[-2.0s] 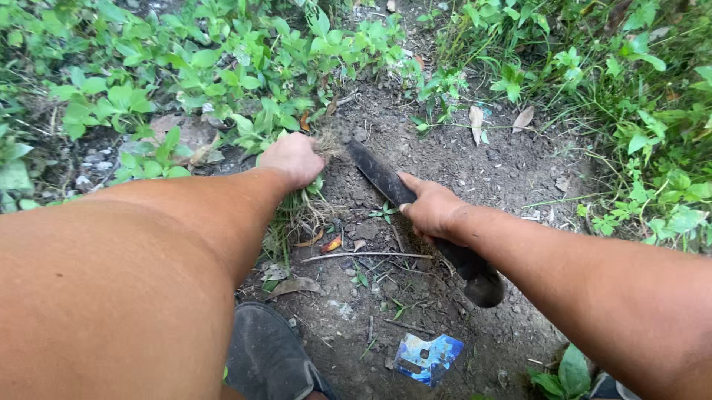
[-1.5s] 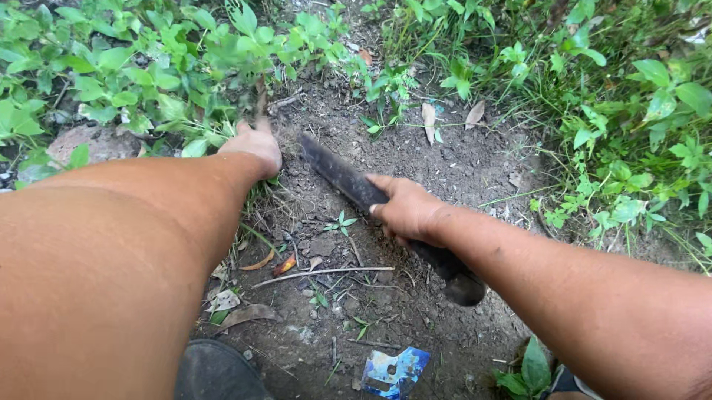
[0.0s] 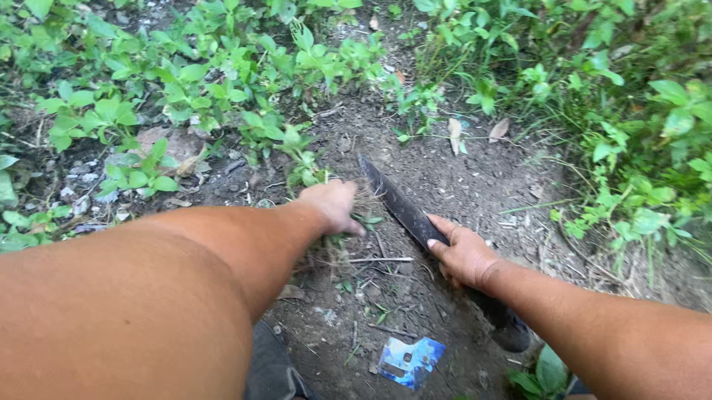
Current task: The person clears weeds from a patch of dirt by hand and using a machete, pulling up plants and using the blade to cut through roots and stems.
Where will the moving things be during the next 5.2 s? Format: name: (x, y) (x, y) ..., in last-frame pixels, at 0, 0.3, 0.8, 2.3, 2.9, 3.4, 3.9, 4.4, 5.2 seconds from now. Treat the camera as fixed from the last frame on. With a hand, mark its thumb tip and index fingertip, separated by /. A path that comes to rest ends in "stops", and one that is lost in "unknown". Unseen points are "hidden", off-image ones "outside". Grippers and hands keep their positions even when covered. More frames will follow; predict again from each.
machete with black wrapped handle: (439, 244) (478, 230) (497, 246) (504, 244) (432, 234) (503, 226) (565, 208) (560, 209) (519, 218)
bunch of grassy weeds with roots: (320, 217) (326, 172) (325, 215) (369, 205) (186, 282) (242, 272) hidden hidden hidden
left hand: (362, 233)/(346, 198) (354, 135)/(345, 139) (388, 206)/(351, 173) (387, 218)/(390, 181) (193, 223)/(183, 204) (292, 144)/(289, 152) (506, 137)/(499, 150) (577, 168)/(552, 198) (531, 211)/(537, 221)
right hand: (431, 242)/(429, 212) (467, 227)/(465, 199) (484, 239)/(477, 211) (492, 241)/(485, 209) (419, 239)/(406, 200) (486, 221)/(478, 190) (559, 203)/(558, 174) (588, 169)/(546, 177) (552, 178)/(514, 214)

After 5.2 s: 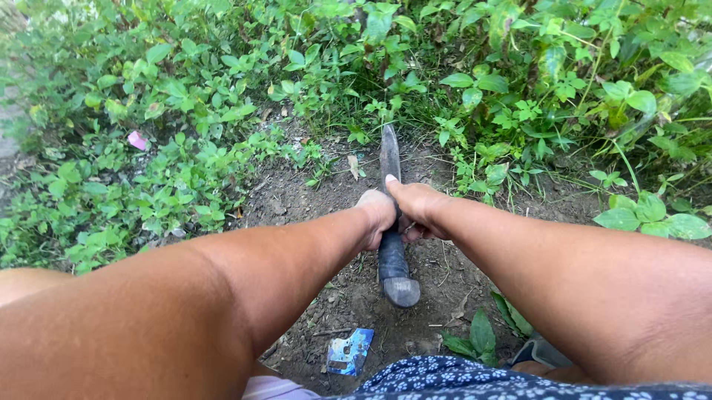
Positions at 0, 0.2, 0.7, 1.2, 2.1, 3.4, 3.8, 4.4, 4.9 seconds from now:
machete with black wrapped handle: (392, 211) (390, 210) (401, 206) (412, 222) (373, 230) (373, 206) (389, 183) (398, 183) (424, 137)
bunch of leafy weeds and trailing stems: hidden hidden (508, 149) (508, 149) (494, 178) (512, 162) (519, 175) (520, 180) (520, 184)
left hand: (398, 202)/(407, 208) (390, 200)/(403, 206) (407, 197)/(413, 201) (419, 218)/(416, 210) (385, 226)/(385, 222) (383, 202)/(385, 200) (393, 181)/(394, 183) (402, 176)/(402, 174) (424, 143)/(421, 134)
right hand: (391, 174)/(392, 209) (420, 178)/(425, 192) (479, 147)/(476, 153) (498, 171)/(498, 181) (487, 188)/(501, 175) (485, 161)/(484, 128) (506, 182)/(508, 154) (503, 193)/(496, 163) (502, 190)/(503, 161)

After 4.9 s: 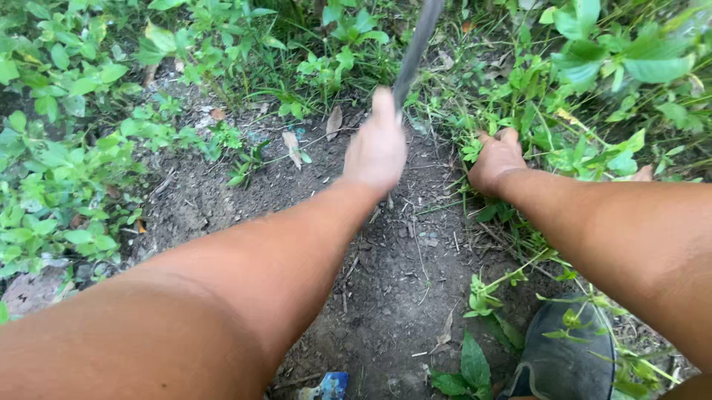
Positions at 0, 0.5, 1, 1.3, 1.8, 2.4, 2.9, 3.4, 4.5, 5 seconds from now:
machete with black wrapped handle: (389, 117) (353, 159) (370, 164) (369, 166) (405, 212) (373, 188) (397, 230) (386, 236) (397, 195) (408, 189)
bunch of leafy weeds and trailing stems: (503, 167) (501, 169) (515, 175) (515, 177) (519, 179) (519, 178) (515, 180) (513, 183) (521, 183) (514, 206)
left hand: (390, 126)/(384, 111) (362, 154)/(354, 157) (378, 156)/(371, 164) (379, 164)/(373, 173) (409, 188)/(400, 198) (386, 178)/(382, 187) (400, 205)/(394, 214) (399, 223)/(393, 228) (404, 180)/(398, 187) (418, 191)/(421, 186)
right hand: (481, 172)/(480, 133) (455, 171)/(497, 146) (489, 161)/(495, 166) (483, 157)/(480, 163) (484, 160)/(482, 161) (482, 160)/(483, 161) (480, 159)/(478, 162) (487, 157)/(486, 161) (486, 161)/(490, 164) (461, 163)/(485, 123)

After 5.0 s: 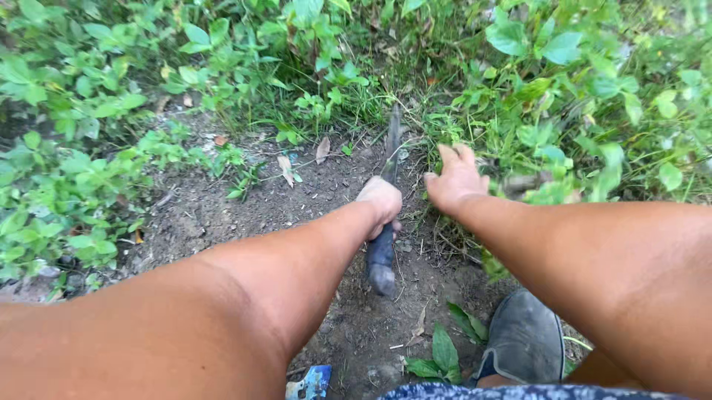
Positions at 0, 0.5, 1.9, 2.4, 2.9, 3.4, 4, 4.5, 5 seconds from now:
machete with black wrapped handle: (386, 200) (433, 187) (446, 245) (464, 263) (479, 273) (593, 312) (664, 358) (572, 333) (657, 370)
small broad-leaved plant: hidden hidden (584, 227) (584, 227) (584, 227) (584, 227) (573, 214) (529, 250) (589, 228)
left hand: (394, 201)/(397, 198) (445, 200)/(447, 200) (532, 153)/(517, 145) (535, 130)/(536, 97) (570, 140)/(557, 144) (586, 104)/(506, 126) (569, 89)/(543, 97) (574, 138)/(557, 141) (612, 209)/(595, 210)
right hand: (428, 176)/(446, 145) (414, 164)/(401, 176) (447, 227)/(436, 234) (452, 234)/(451, 252) (457, 238)/(458, 253) (567, 290)/(567, 295) (642, 333)/(639, 327) (564, 338)/(558, 297) (641, 364)/(651, 357)

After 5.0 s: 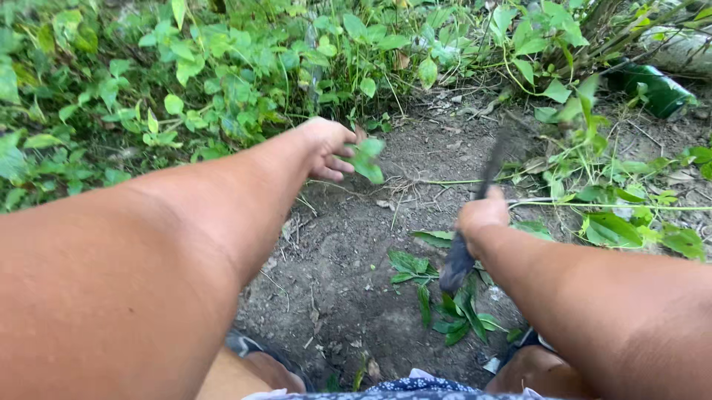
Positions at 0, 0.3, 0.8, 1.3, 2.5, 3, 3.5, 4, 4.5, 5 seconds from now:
machete with black wrapped handle: (476, 211) (436, 201) (439, 195) (442, 201) (415, 200) (430, 178) (410, 208) (421, 194) (409, 182) (410, 198)
handful of weeds with a curved stem: hidden hidden hidden hidden (351, 145) (351, 158) (351, 160) (334, 160) (327, 163) (344, 153)
left hand: (355, 141)/(356, 146) (398, 144)/(395, 149) (401, 148)/(405, 151) (411, 139)/(424, 125) (352, 130)/(347, 129) (355, 149)/(352, 146) (359, 143)/(354, 147) (343, 140)/(339, 145) (347, 156)/(345, 160) (344, 141)/(356, 126)
right hand: (465, 215)/(470, 205) (431, 199)/(426, 188) (430, 191)/(431, 167) (429, 193)/(438, 171) (403, 197)/(408, 176) (418, 176)/(433, 156) (406, 197)/(415, 175) (405, 198)/(410, 176) (397, 184)/(405, 164) (396, 192)/(399, 172)

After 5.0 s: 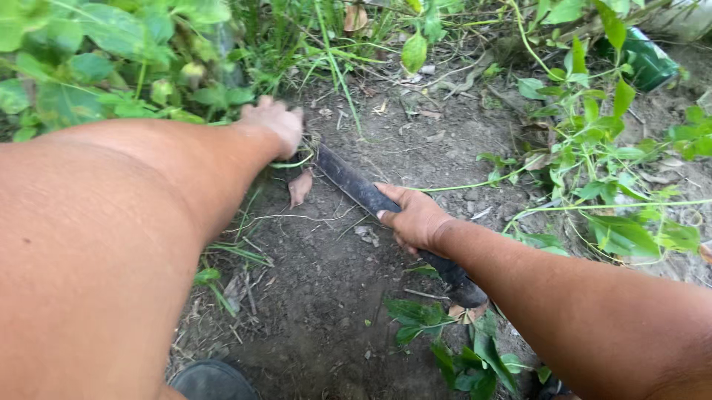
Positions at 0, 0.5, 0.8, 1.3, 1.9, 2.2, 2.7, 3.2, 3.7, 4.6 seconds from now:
machete with black wrapped handle: (398, 220) (390, 214) (367, 226) (387, 230) (358, 230) (358, 229) (372, 241) (391, 220) (378, 220) (364, 212)
handful of weeds with a curved stem: (289, 158) (260, 182) (271, 191) (247, 223) (252, 212) (251, 205) (206, 245) (285, 210) (268, 206) (231, 235)
left hand: (288, 142)/(299, 115) (262, 146)/(259, 141) (263, 165)/(262, 158) (277, 187)/(259, 156) (245, 163)/(243, 158) (248, 164)/(243, 160) (229, 227)/(226, 212) (244, 176)/(254, 160) (240, 183)/(237, 175) (222, 206)/(234, 191)
right hand: (380, 216)/(375, 183) (367, 215)/(359, 182) (357, 220)/(347, 187) (371, 231)/(362, 197) (347, 219)/(340, 183) (348, 217)/(346, 181) (350, 237)/(339, 204) (375, 226)/(361, 194) (350, 223)/(337, 191) (346, 218)/(343, 183)

